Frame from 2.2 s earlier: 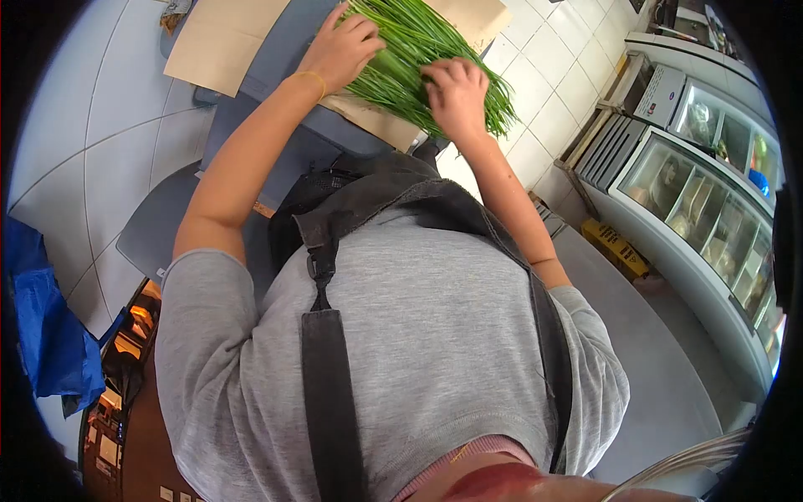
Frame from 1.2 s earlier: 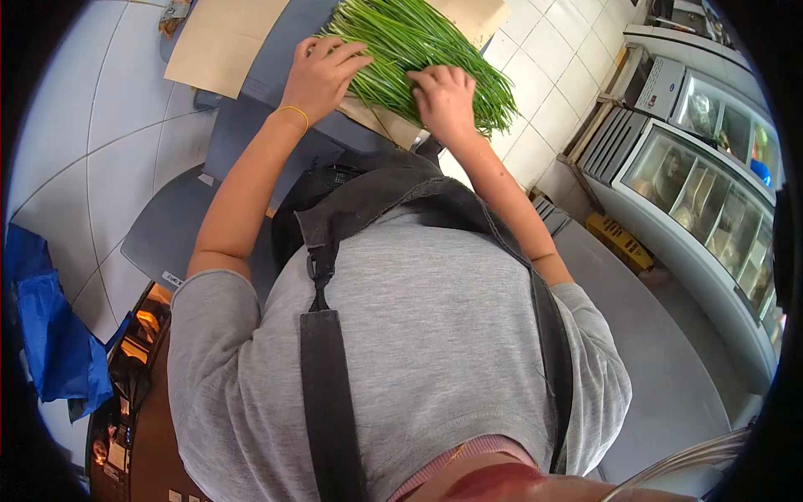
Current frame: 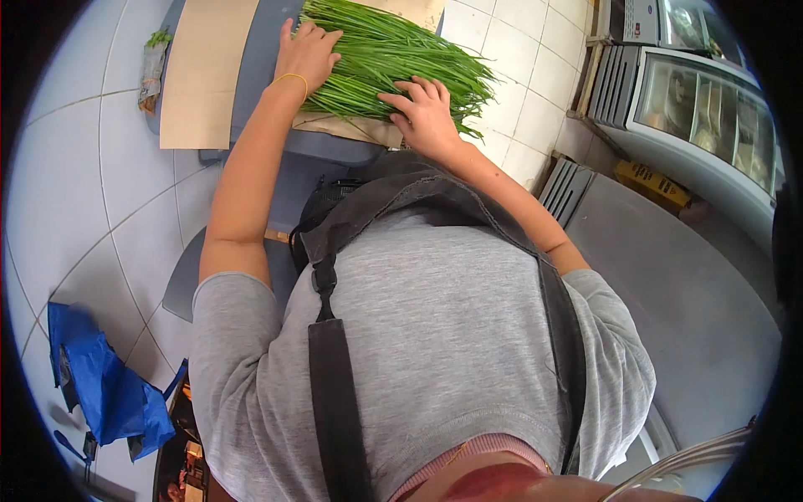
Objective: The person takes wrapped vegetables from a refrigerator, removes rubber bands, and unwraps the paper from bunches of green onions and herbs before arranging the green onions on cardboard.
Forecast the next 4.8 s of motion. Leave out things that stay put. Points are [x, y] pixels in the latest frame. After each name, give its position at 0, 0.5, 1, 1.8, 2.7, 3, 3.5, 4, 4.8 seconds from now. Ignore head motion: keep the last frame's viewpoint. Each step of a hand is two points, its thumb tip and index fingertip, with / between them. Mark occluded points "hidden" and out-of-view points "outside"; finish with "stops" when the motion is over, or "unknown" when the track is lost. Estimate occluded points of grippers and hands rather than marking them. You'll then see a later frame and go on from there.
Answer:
left hand: [334, 50]/[336, 39] [317, 89]/[325, 78] [339, 39]/[356, 24] [360, 81]/[388, 74] [330, 74]/[341, 41] [331, 79]/[340, 47] [340, 43]/[347, 18] [334, 34]/[340, 19] [320, 62]/[324, 48]
right hand: [397, 116]/[383, 95] [403, 119]/[394, 84] [428, 114]/[434, 77] [417, 91]/[415, 67] [398, 88]/[399, 60] [395, 87]/[394, 61] [407, 49]/[405, 33] [405, 44]/[391, 35] [395, 48]/[386, 35]

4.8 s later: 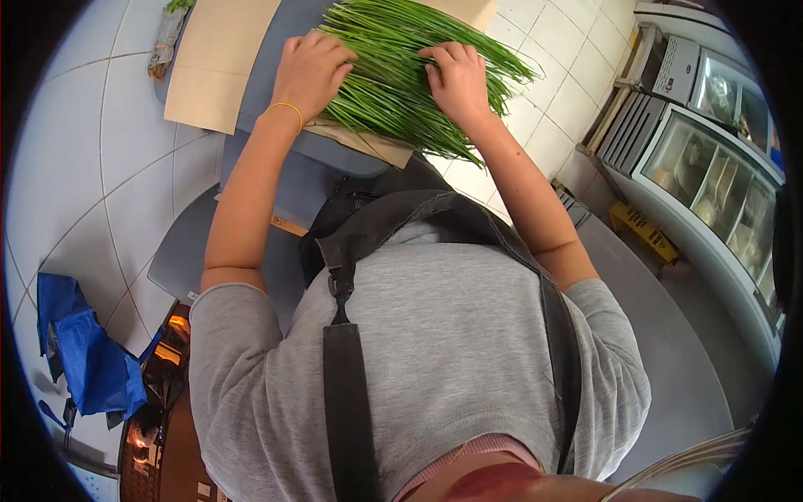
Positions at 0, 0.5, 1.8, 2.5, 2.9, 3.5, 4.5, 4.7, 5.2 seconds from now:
left hand: [346, 71]/[353, 56] [356, 75]/[364, 62] [351, 92]/[355, 70] [343, 78]/[357, 49] [353, 61]/[365, 32] [339, 69]/[349, 58] [200, 117]/[198, 121] [219, 139]/[218, 140] [220, 243]/[205, 233]
right hand: [427, 71]/[421, 54] [424, 84]/[409, 68] [404, 119]/[393, 102] [411, 98]/[406, 68] [424, 77]/[427, 53] [428, 94]/[411, 81] [514, 224]/[522, 210] [505, 214]/[516, 198] [461, 176]/[483, 149]

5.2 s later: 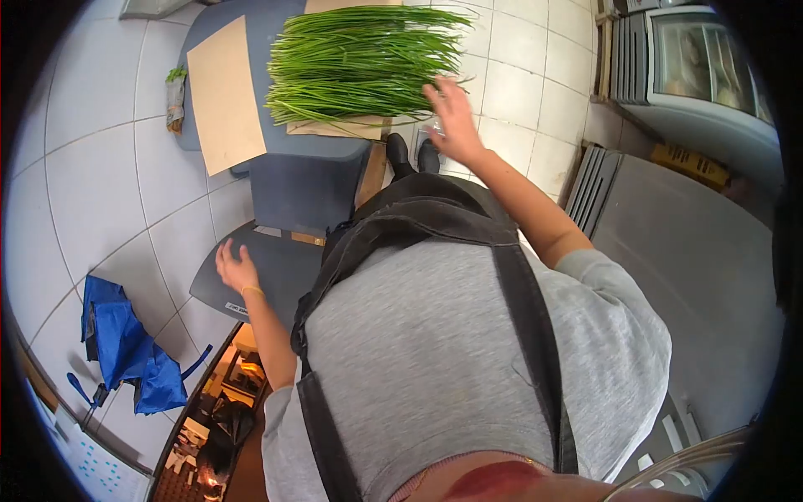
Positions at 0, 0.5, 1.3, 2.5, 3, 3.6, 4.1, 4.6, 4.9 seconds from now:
small wilted onion scrap: hidden hidden hidden hidden hidden hidden [267, 90] [246, 83] [200, 95]
left hand: [242, 248]/[229, 240] [231, 302]/[210, 307] [257, 183]/[250, 164] [298, 69]/[304, 48] [304, 106]/[304, 82] [288, 90]/[287, 84] [260, 91]/[260, 94] [241, 93]/[246, 91] [206, 103]/[211, 101]
right hand: [431, 125]/[430, 89] [512, 169]/[515, 152] [338, 149]/[321, 133] [361, 57]/[344, 47] [364, 105]/[341, 86] [338, 89]/[324, 77] [336, 89]/[319, 82] [285, 126]/[277, 112] [317, 105]/[310, 99]

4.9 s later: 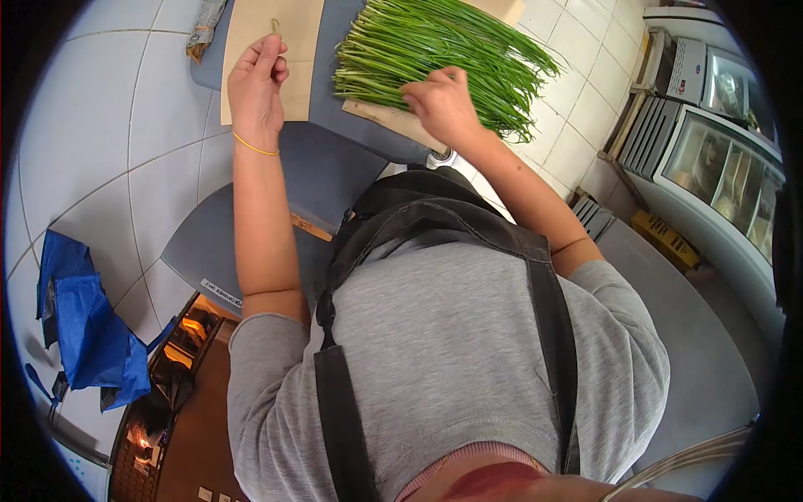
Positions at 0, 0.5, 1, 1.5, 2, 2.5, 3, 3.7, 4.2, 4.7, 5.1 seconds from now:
newspaper-wrapped herb bunch: [206, 25] [206, 25] [206, 25] [206, 25] [206, 25] [207, 15] [212, 91] [262, 65] [264, 62] [266, 69] [268, 63]
brown cardboard sheet: [274, 48] [274, 48] [274, 48] [274, 48] [271, 40] [264, 26] stops
right hand: [407, 100]/[401, 89] [450, 99]/[446, 77] unknown

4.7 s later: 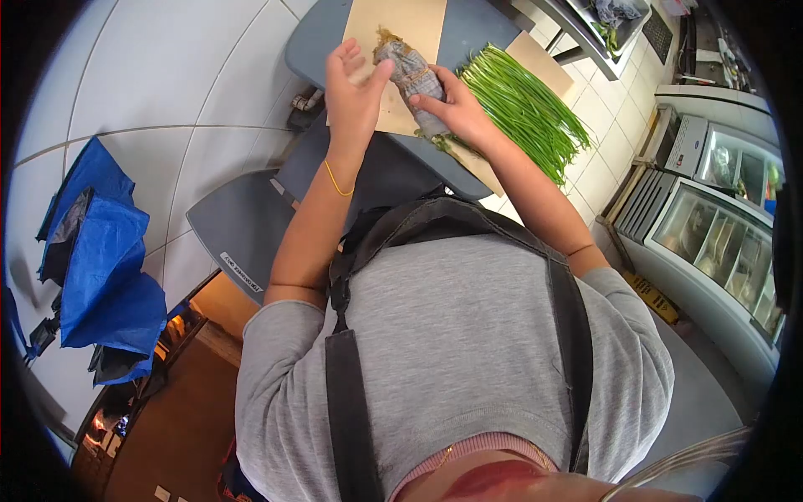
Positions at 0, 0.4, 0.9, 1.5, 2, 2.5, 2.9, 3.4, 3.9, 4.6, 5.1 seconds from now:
newspaper-wrapped herb bunch: [415, 85] [424, 82] [433, 77] [433, 89] [421, 113] [440, 124] [459, 110] [451, 141] [456, 108] [453, 106] [486, 86]
thin tan rubber band: [413, 77] [422, 78] [430, 78] [416, 80] [394, 105] [378, 94] [428, 90] [392, 102] [382, 93] [377, 98] [369, 106]
left hand: [391, 61]/[367, 48] [409, 84]/[407, 79] [420, 83]/[415, 81] [411, 99]/[409, 98] [391, 84]/[391, 91] [356, 76]/[354, 91] [425, 102]/[418, 111] [388, 84]/[397, 84] [371, 85]/[372, 75] [365, 90]/[359, 74] [371, 101]/[369, 86]
right hand: [406, 99]/[416, 70] [416, 104]/[430, 71] [432, 102]/[443, 67] [441, 115]/[444, 79] [444, 132]/[425, 98] [454, 122]/[431, 118] [476, 106]/[449, 109] [469, 153]/[442, 130] [484, 99]/[455, 88] [470, 95]/[430, 91] [505, 78]/[458, 70]

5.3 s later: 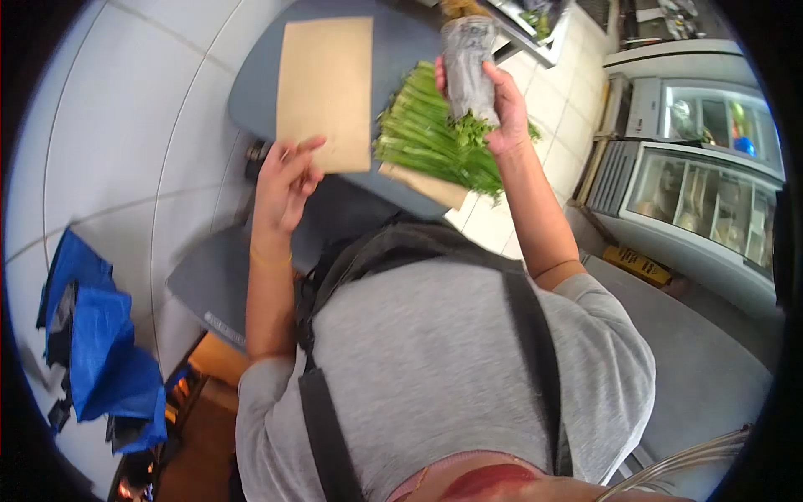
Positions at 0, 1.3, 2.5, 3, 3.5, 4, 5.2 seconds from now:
newspaper-wrapped herb bunch: [468, 70] [375, 81] [398, 112] [412, 130] [390, 141] [391, 142] [370, 137]
thin tan rubber band: [299, 158] hidden [347, 117] [338, 105] [341, 117] hidden hidden
left hand: [304, 154]/[295, 150] [368, 82]/[357, 56] [396, 127]/[368, 88] [376, 125]/[343, 76] [390, 137]/[353, 97] [377, 135]/[380, 118] [344, 126]/[349, 110]
right hand: [491, 61]/[450, 49] [381, 102]/[393, 52] [419, 112]/[401, 94] [429, 121]/[398, 105] [405, 131]/[411, 102] [412, 110]/[408, 102] [396, 131]/[388, 107]

